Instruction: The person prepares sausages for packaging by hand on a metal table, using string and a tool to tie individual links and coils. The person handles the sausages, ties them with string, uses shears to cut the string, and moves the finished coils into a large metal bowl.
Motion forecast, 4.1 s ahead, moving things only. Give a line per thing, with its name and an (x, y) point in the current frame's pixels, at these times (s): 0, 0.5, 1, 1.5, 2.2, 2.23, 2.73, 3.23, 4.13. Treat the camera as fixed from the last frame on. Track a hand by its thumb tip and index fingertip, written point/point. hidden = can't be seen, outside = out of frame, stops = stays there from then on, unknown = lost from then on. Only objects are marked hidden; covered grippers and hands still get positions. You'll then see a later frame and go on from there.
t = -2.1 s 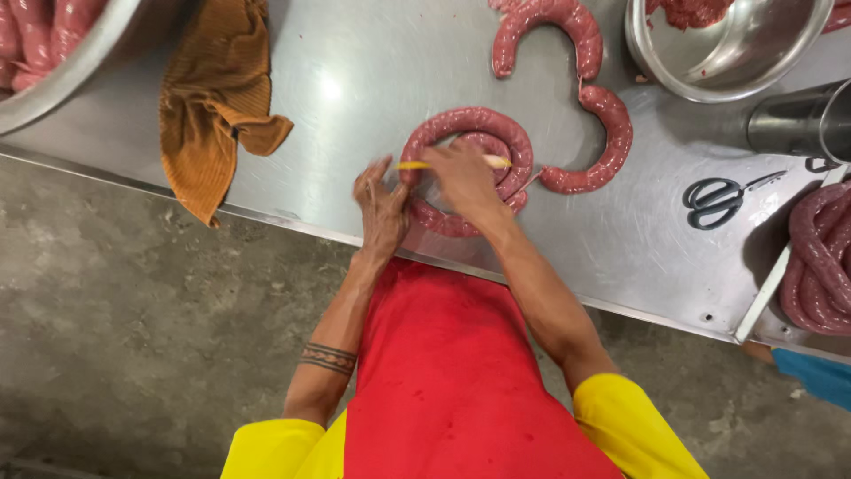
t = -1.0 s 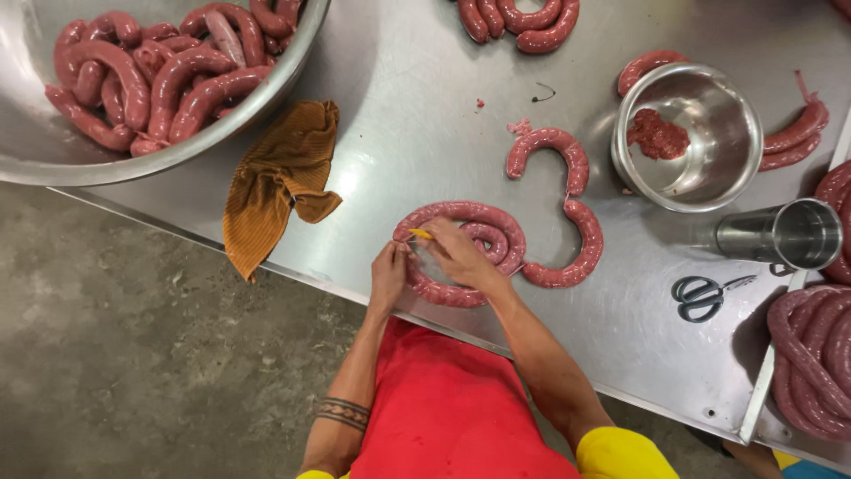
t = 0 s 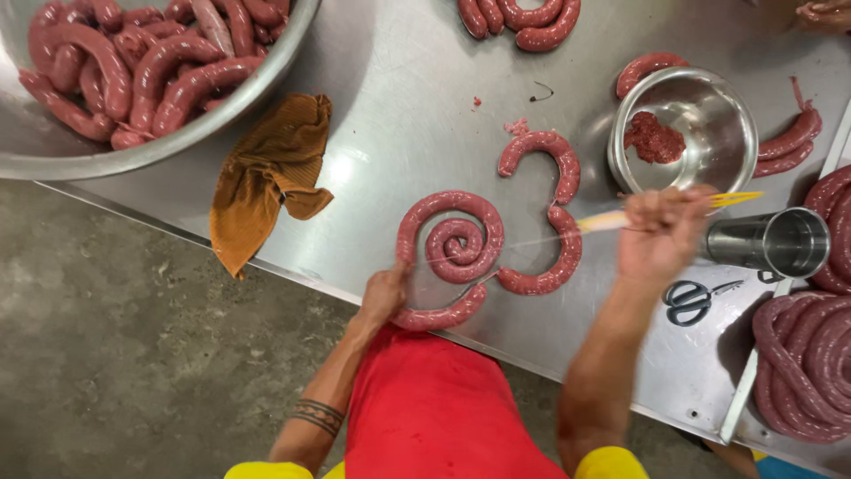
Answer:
coiled sausage with tied links: (489, 226) (472, 227) (467, 248) (449, 273) (478, 269) (475, 268) (462, 268) (483, 267) (466, 270)
yellow netting needle with string: (665, 210) (530, 228) (681, 245) (649, 466) (585, 320) (608, 328) (578, 431) (589, 323) (571, 459)
left hand: (408, 276)/(412, 265) (428, 300)/(436, 300) (481, 309)/(475, 291) (513, 334)/(518, 339) (543, 311)/(546, 315) (542, 311)/(545, 317) (522, 313)/(524, 318) (533, 320)/(538, 327) (528, 332)/(527, 335)
right hand: (630, 210)/(616, 206) (522, 234)/(522, 214) (705, 239)/(684, 239) (681, 472)/(664, 454) (587, 334)/(581, 329) (605, 341)/(596, 338) (580, 413)/(580, 397) (579, 324)/(574, 316) (584, 437)/(573, 425)

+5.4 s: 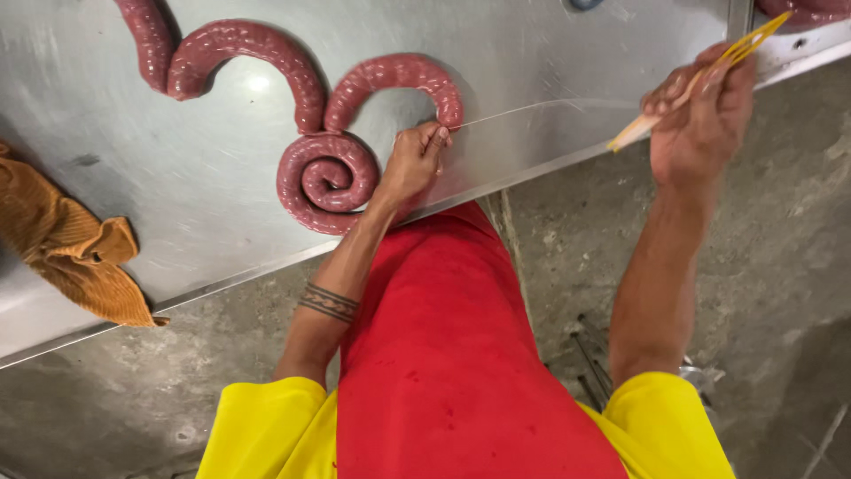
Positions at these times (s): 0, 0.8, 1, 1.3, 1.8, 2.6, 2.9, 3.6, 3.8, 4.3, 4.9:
coiled sausage with tied links: (332, 140) (361, 139) (344, 137) (339, 124) (333, 127) (364, 119) (361, 124) (355, 133) (353, 134) (344, 138) (353, 132)
yellow netting needle with string: (698, 82) (471, 126) (663, 116) (543, 103) outside (592, 129) (582, 140) (524, 187) (468, 195) (675, 78) (513, 108)
left hand: (442, 141)/(442, 155) (465, 136)/(471, 125) (458, 121)/(458, 128) (438, 116)/(446, 114) (454, 132)/(456, 137) (479, 135)/(477, 143) (469, 129)/(471, 136) (470, 128)/(478, 142) (469, 128)/(472, 136) (458, 137)/(460, 145) (436, 133)/(450, 120)
right hand: (720, 76)/(704, 78) (470, 137)/(466, 121) (703, 106)/(679, 109) (534, 111)/(538, 89) outside/(576, 3) (610, 87)/(588, 100) (583, 106)/(566, 115) (501, 172)/(497, 173) (463, 195)/(467, 195) (679, 53)/(658, 65) (493, 108)/(489, 93)

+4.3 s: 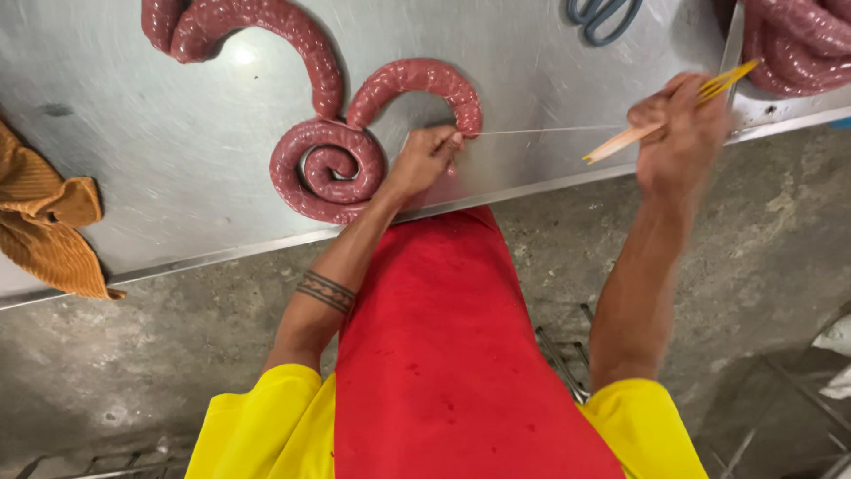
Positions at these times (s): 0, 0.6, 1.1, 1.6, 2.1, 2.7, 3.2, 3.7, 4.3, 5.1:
coiled sausage with tied links: (335, 130) (350, 128) (348, 114) (345, 117) (346, 122) (363, 111) (364, 96) (378, 112) (409, 52) (411, 56)
yellow netting needle with string: (672, 113) (513, 122) outside (574, 174) (536, 91) (567, 145) (515, 114) (481, 94) (501, 136) (457, 113)
left hand: (453, 142)/(454, 150) (435, 138)/(452, 127) (456, 118)/(454, 123) (431, 111)/(437, 126) (448, 122)/(445, 129) (477, 113)/(484, 114) (448, 150)/(447, 148) (339, 174)/(315, 175) (343, 134)/(366, 144) (365, 142)/(377, 134)
right hand: (678, 90)/(658, 98) (493, 119)/(491, 104) (811, 147)/(786, 160) (565, 174)/(569, 155) (517, 102)/(524, 78) (564, 147)/(549, 128) outside (456, 116)/(484, 76) (492, 145)/(494, 140) (443, 103)/(440, 107)

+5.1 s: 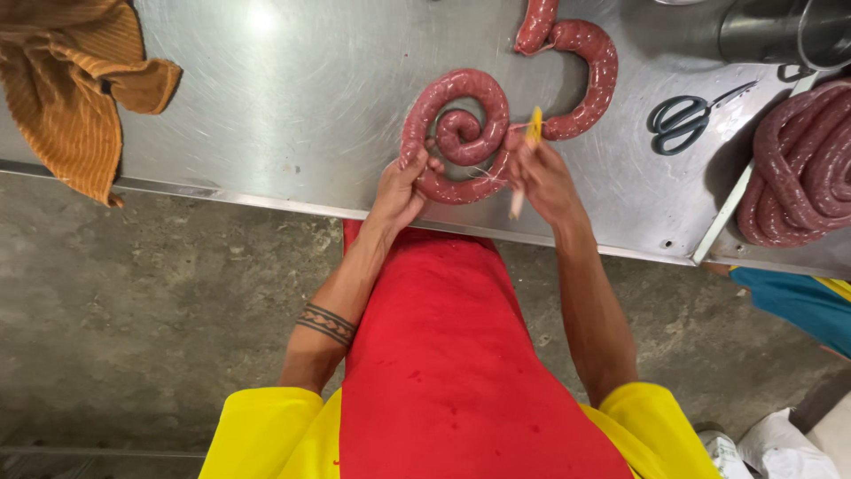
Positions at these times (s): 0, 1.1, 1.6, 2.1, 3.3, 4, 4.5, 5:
coiled sausage with tied links: (492, 100) (467, 101) (466, 92) (460, 100) (430, 96) (385, 78) (380, 149) (388, 106)
yellow netting needle with string: (527, 160) hidden (323, 81) hidden (652, 106) (391, 109) (376, 91) outside
left hand: (421, 153)/(429, 150) (396, 152)/(405, 158) (375, 125)/(412, 135) (384, 141)/(403, 152) (351, 127)/(364, 138) (352, 133)/(354, 127) (325, 140)/(324, 143) (328, 147)/(332, 137)

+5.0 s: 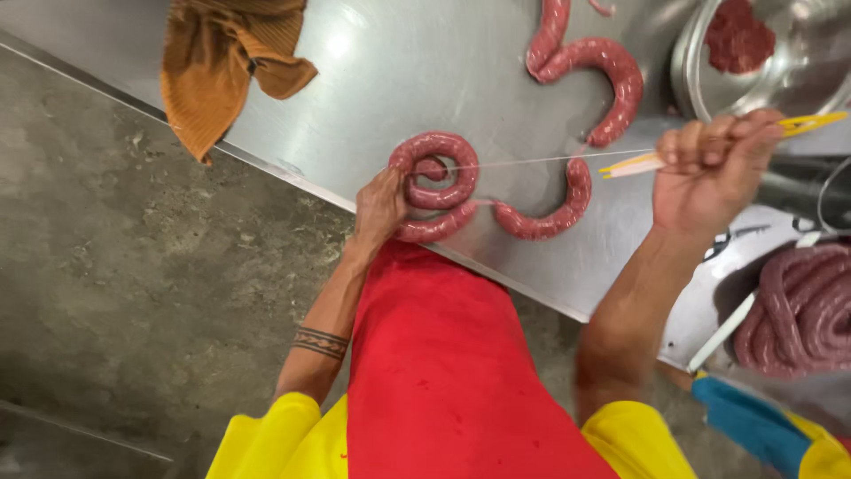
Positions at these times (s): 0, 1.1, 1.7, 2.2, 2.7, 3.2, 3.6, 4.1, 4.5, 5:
coiled sausage with tied links: (465, 160) (429, 146) (448, 161) (477, 178) (495, 167) (493, 173) (503, 175) (527, 182) (527, 191) (505, 169)
yellow netting needle with string: (725, 144) (581, 86) (545, 111) (745, 320) (579, 260) (719, 260) (654, 324) (589, 233) (761, 324) (563, 280)
left hand: (399, 178)/(405, 170) (361, 181)/(366, 182) (465, 228)/(471, 224) (515, 261)/(515, 260) (525, 223)/(522, 227) (546, 235)/(542, 245) (544, 225)/(543, 237) (575, 233)/(576, 228) (567, 240)/(560, 247) (554, 225)/(559, 239)
right hand: (720, 140)/(684, 150) (594, 67)/(585, 71) (553, 108)/(543, 102) (769, 321)/(750, 312) (569, 264)/(574, 254) (717, 248)/(703, 244) (670, 304)/(666, 302) (583, 243)/(586, 227) (784, 310)/(767, 301) (574, 268)/(562, 264)

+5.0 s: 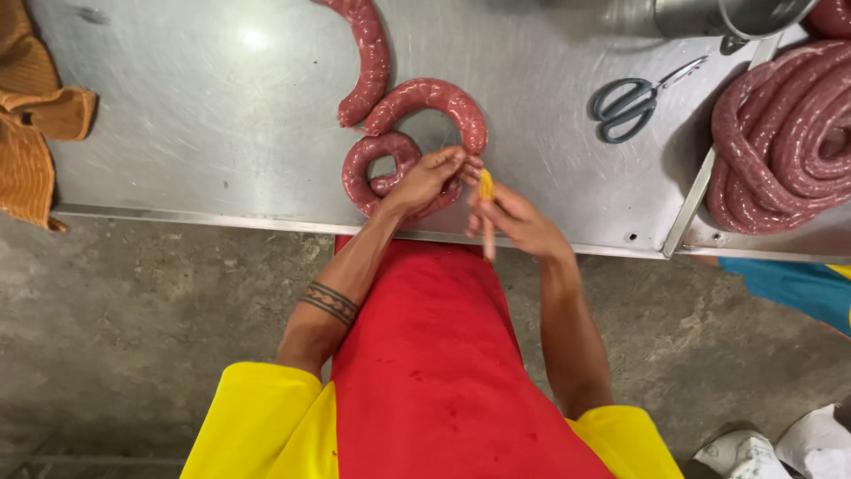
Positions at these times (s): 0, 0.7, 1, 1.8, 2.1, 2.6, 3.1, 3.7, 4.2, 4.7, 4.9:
coiled sausage with tied links: (383, 120) (388, 119) (383, 116) (393, 109) (383, 135) (386, 118) (399, 129) (419, 140) (421, 140) (410, 136) (407, 136)
yellow netting needle with string: (487, 213) (547, 273) (503, 146) (538, 181) (533, 168) (541, 169) (808, 223) (547, 154) (428, 206) outside (636, 64)
left hand: (460, 157)/(476, 169) (455, 152)/(462, 155) (451, 153)/(453, 156) (457, 165)/(457, 164) (461, 168)/(464, 173) (455, 161)/(454, 157) (475, 187)/(478, 184) (372, 150)/(355, 132) (361, 157)/(373, 173) (360, 161)/(378, 173) (353, 161)/(366, 167)
right hand: (493, 197)/(482, 196) (542, 255)/(536, 234) (487, 146)/(484, 130) (531, 184)/(538, 171) (535, 194)/(544, 167) (533, 172)/(542, 152) (751, 164)/(752, 146) (529, 174)/(545, 154) (424, 213)/(414, 198) outside (625, 48)/(605, 71)

